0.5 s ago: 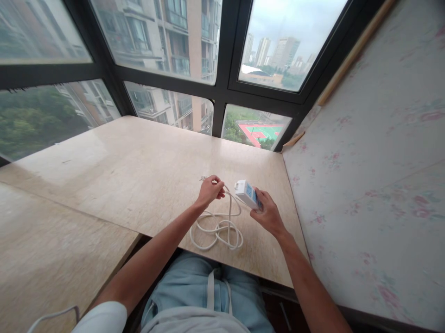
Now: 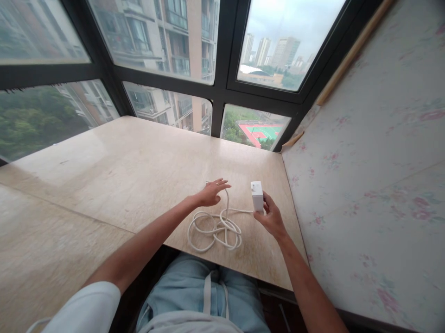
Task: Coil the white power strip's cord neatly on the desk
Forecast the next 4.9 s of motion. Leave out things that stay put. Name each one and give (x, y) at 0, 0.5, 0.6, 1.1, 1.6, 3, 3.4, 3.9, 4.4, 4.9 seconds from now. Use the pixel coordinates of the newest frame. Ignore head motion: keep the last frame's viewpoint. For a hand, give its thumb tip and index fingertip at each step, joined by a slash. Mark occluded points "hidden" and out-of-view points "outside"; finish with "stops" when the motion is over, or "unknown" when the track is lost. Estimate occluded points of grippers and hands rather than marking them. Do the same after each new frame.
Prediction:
white power strip with cord: (257, 197) (257, 193) (259, 190) (270, 190) (253, 199) (250, 197) (246, 196) (240, 182) (239, 169) (191, 163)
left hand: (216, 198)/(231, 188) (220, 193)/(220, 195) (215, 190)/(213, 192) (181, 184)/(183, 182) unknown
right hand: (255, 211)/(259, 191) (257, 205)/(264, 188) (258, 203)/(266, 187) (271, 203)/(276, 186) (264, 209)/(257, 194) (256, 209)/(253, 195) (248, 205)/(249, 192) (252, 199)/(253, 196) (232, 191)/(235, 191) (263, 188)/(271, 186)

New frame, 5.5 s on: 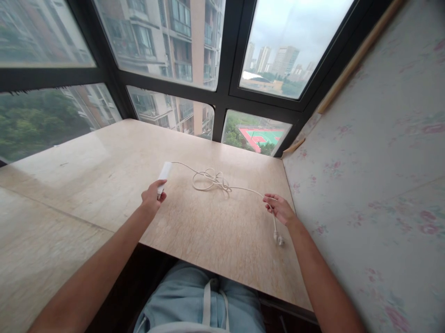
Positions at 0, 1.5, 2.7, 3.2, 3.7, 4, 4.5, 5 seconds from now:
white power strip with cord: (163, 179) (143, 180) (226, 213) (228, 219) (220, 230) (208, 226) (166, 220) (151, 209)
left hand: (166, 181)/(160, 185) (143, 182)/(146, 182) (229, 238)/(226, 220) (234, 238)/(224, 216) (229, 237)/(227, 227) (199, 236)/(201, 227) (162, 218)/(167, 213) (181, 208)/(182, 197)
right hand: (264, 199)/(266, 196) (272, 206)/(272, 202) (192, 206)/(199, 201) (175, 221)/(183, 219) (211, 218)/(214, 213) (268, 220)/(263, 218) (301, 223)/(300, 220) (289, 232)/(287, 224)

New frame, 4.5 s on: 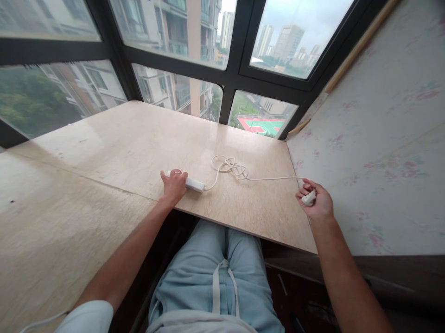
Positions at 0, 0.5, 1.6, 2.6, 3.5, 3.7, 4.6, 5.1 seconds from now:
white power strip with cord: (190, 184) (176, 175) (184, 178) (185, 177) (187, 178) (187, 179) (194, 182) (195, 183)
left hand: (183, 186)/(188, 181) (200, 177)/(200, 169) (224, 178)/(214, 172) (218, 170)/(213, 167) (228, 181)/(228, 178) (232, 183)/(230, 186) (237, 180)/(241, 180) (240, 179)/(244, 181)
right hand: (307, 183)/(305, 181) (297, 189)/(294, 186) (229, 166)/(231, 167) (234, 202)/(238, 196) (226, 208)/(219, 191) (226, 210)/(222, 190) (250, 164)/(251, 169) (239, 171)/(244, 180)

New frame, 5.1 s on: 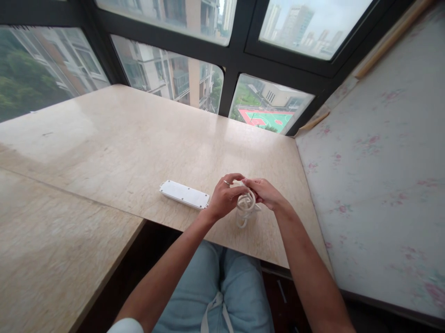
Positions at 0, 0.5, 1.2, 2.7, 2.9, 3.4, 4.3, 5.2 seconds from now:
left hand: (244, 191)/(249, 193) (243, 192)/(242, 185) (238, 192)/(240, 189) (241, 196)/(240, 196) (240, 194)/(241, 193) (246, 194)/(243, 196) (246, 195)/(242, 198) (205, 218)/(190, 200)
right hand: (242, 180)/(248, 190) (241, 181)/(245, 187) (244, 196)/(236, 190) (252, 199)/(244, 189) (252, 198)/(244, 190) (253, 201)/(243, 196) (248, 204)/(244, 200) (260, 211)/(265, 197)

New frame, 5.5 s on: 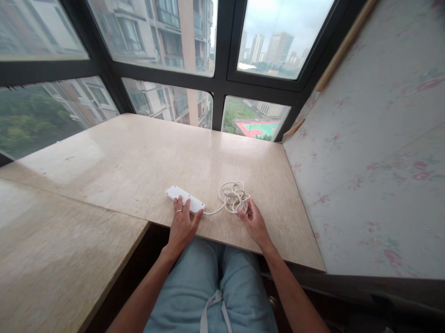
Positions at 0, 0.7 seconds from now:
white power strip with cord: (186, 200) (157, 178)
left hand: (200, 212)/(188, 200) (161, 176)/(155, 173)

